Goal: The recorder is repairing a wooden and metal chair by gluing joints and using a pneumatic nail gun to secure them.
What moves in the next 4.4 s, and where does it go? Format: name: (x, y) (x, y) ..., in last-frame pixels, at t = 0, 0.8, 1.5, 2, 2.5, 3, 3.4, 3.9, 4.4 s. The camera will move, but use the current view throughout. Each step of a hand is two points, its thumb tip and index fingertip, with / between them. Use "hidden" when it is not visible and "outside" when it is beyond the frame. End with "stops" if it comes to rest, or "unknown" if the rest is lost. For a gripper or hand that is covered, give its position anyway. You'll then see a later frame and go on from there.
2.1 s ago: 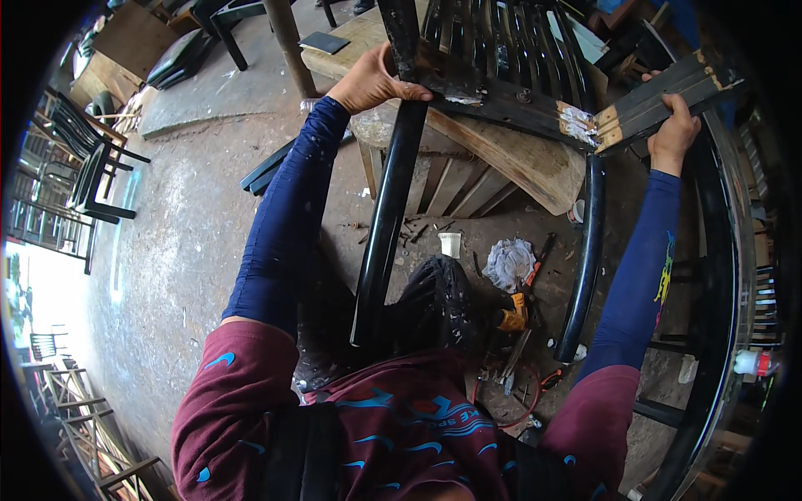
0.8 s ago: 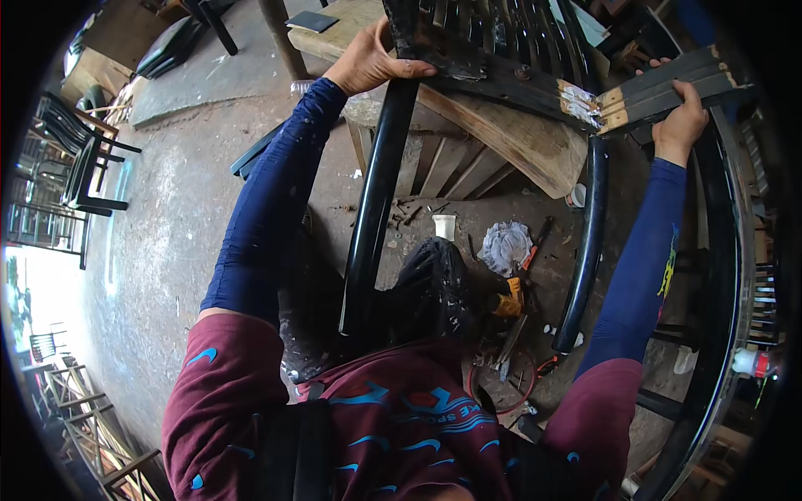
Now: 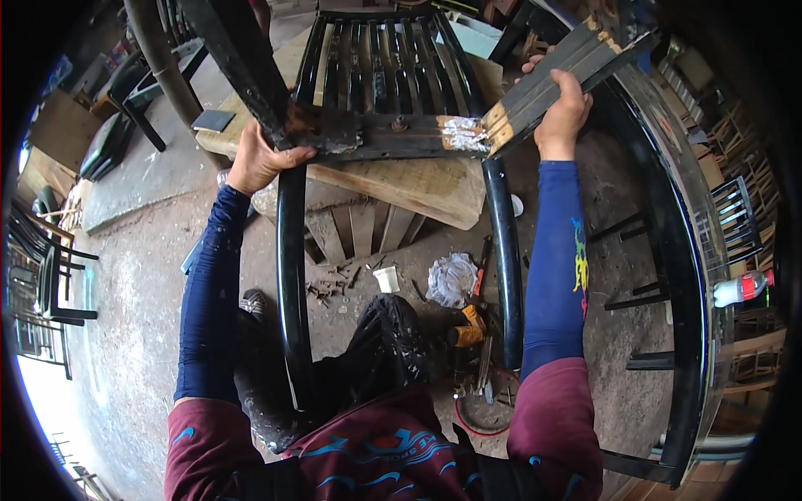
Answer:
black U-shaped wooden seat frame: (551, 78) (547, 84) (549, 83) (548, 83) (551, 76) (539, 83) (542, 82) (539, 84) (534, 81)
left hand: (311, 152)/(301, 101) (317, 160)/(303, 96) (316, 164)/(303, 95) (313, 172)/(302, 96) (295, 103)/(291, 86) (296, 109)/(295, 103) (297, 105)/(295, 94) (295, 112)/(294, 101) (285, 108)/(288, 88)

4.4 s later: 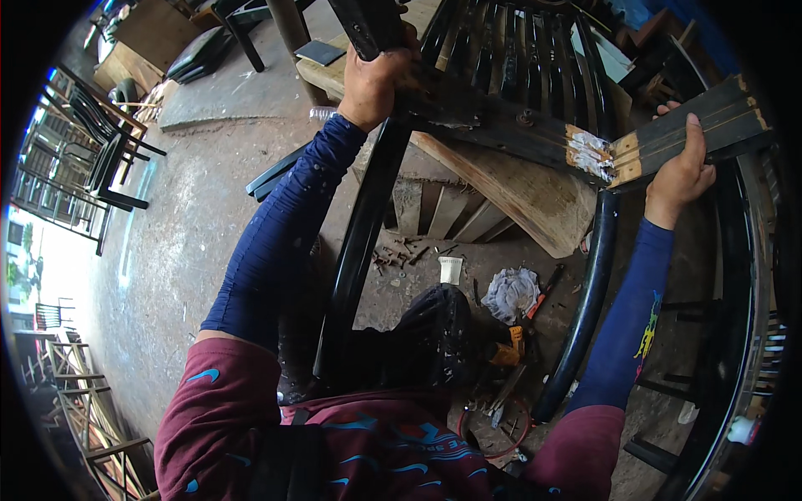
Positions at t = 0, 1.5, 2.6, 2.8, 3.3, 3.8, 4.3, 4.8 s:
black U-shaped wooden seat frame: (683, 133) hidden hidden hidden outside (69, 221) (174, 248) (254, 242)
left hand: (405, 56)/(414, 37) (439, 113)/(426, 108) outside (178, 27)/outside (67, 110)/(82, 73) (43, 335)/(47, 318) (183, 320)/(186, 319) (234, 316)/(236, 301)
right hand: (691, 119)/(678, 103) (703, 128)/(707, 124) unknown

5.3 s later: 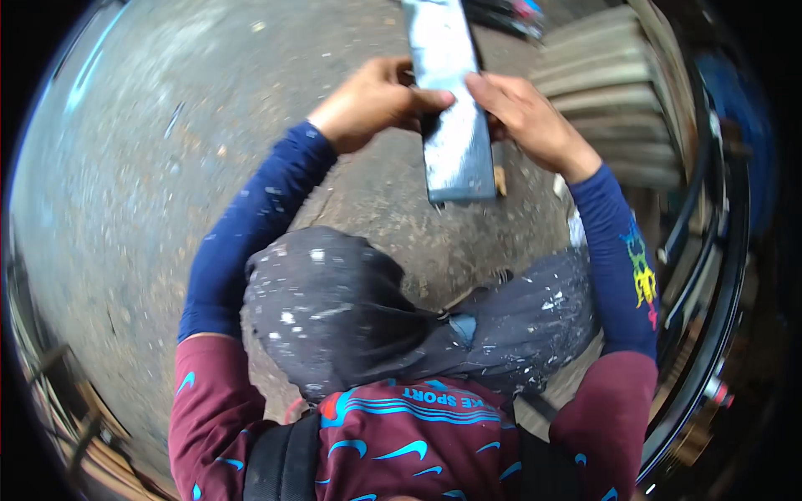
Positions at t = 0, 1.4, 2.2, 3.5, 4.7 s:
black U-shaped wooden seat frame: (449, 100) (474, 90) (449, 76) (498, 100) (525, 112)
orange-handled pliers: (561, 341) (561, 341) (561, 341) (571, 261) (603, 241)
yellow pneumatic nail gun: hidden (554, 247) (538, 208) stops
left hand: (452, 103)/(443, 78) (511, 34)/(539, 26) (472, 21)/(513, 22) (476, 103)/(552, 84) (499, 105)/(569, 91)
right hand: (470, 86)/(465, 101) (532, 251)/(551, 248) (529, 341)/(532, 342) (564, 257)/(553, 242) (581, 223)/(564, 209)

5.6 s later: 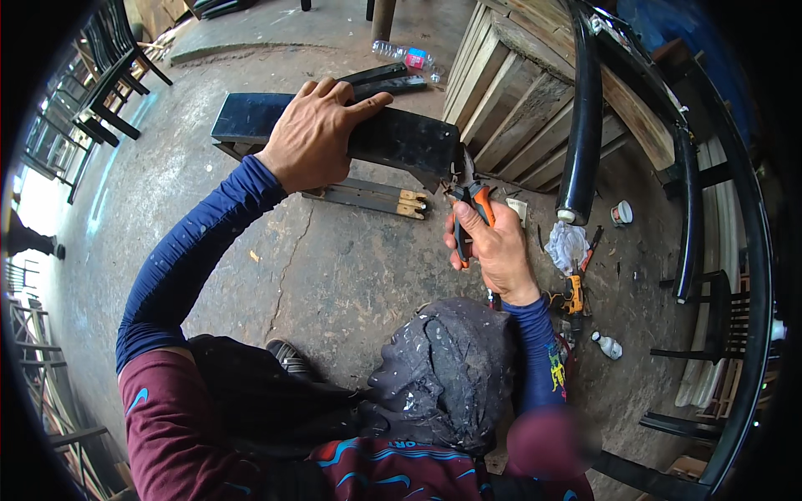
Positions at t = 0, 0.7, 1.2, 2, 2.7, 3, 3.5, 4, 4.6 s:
black U-shaped wooden seat frame: (357, 135) (343, 143) (349, 159) (290, 179) (287, 186) (290, 183) (294, 180) stops
orange-handled pliers: (470, 200) (445, 216) (489, 241) (432, 264) (400, 242) (420, 232) (405, 240) (412, 230) (398, 248)
left hand: (341, 144)/(390, 88) (369, 162)/(407, 117) (328, 178)/(373, 113) (387, 234)/(382, 218) (362, 243)/(357, 232) stops
right hand: (460, 203)/(453, 214) (456, 209)/(435, 218) (479, 245)/(475, 246) (428, 269)/(444, 259) (413, 247)/(414, 245) (426, 245)/(427, 243) (419, 248)/(419, 245) (427, 238)/(426, 234) (417, 251)/(418, 248)

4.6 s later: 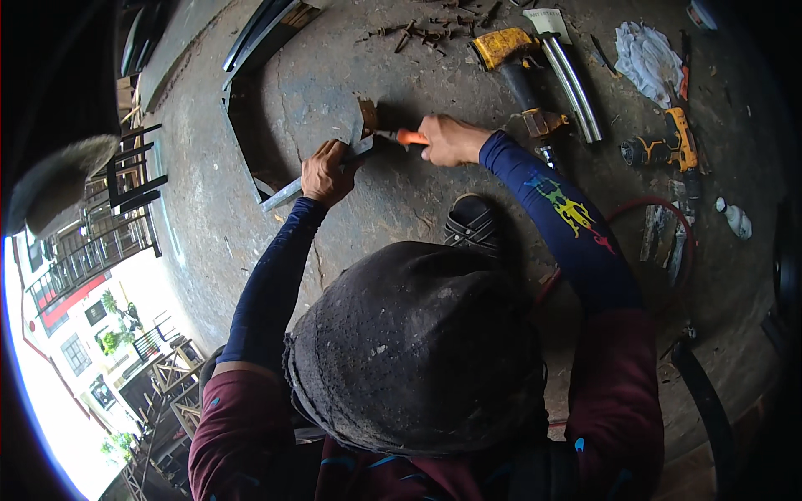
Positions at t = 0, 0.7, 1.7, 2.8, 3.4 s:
black U-shaped wooden seat frame: (244, 148) (243, 150) (239, 164) (241, 177) (233, 204)
left hand: (359, 160)/(345, 154) (355, 167)/(342, 162) (290, 184)/(278, 184) (245, 201)/(229, 179) (256, 208)/(244, 188)
right hand: (428, 131)/(431, 125) (427, 138)/(428, 134) (381, 158)/(380, 122) (372, 74)/(369, 56) (686, 202)/(689, 208)

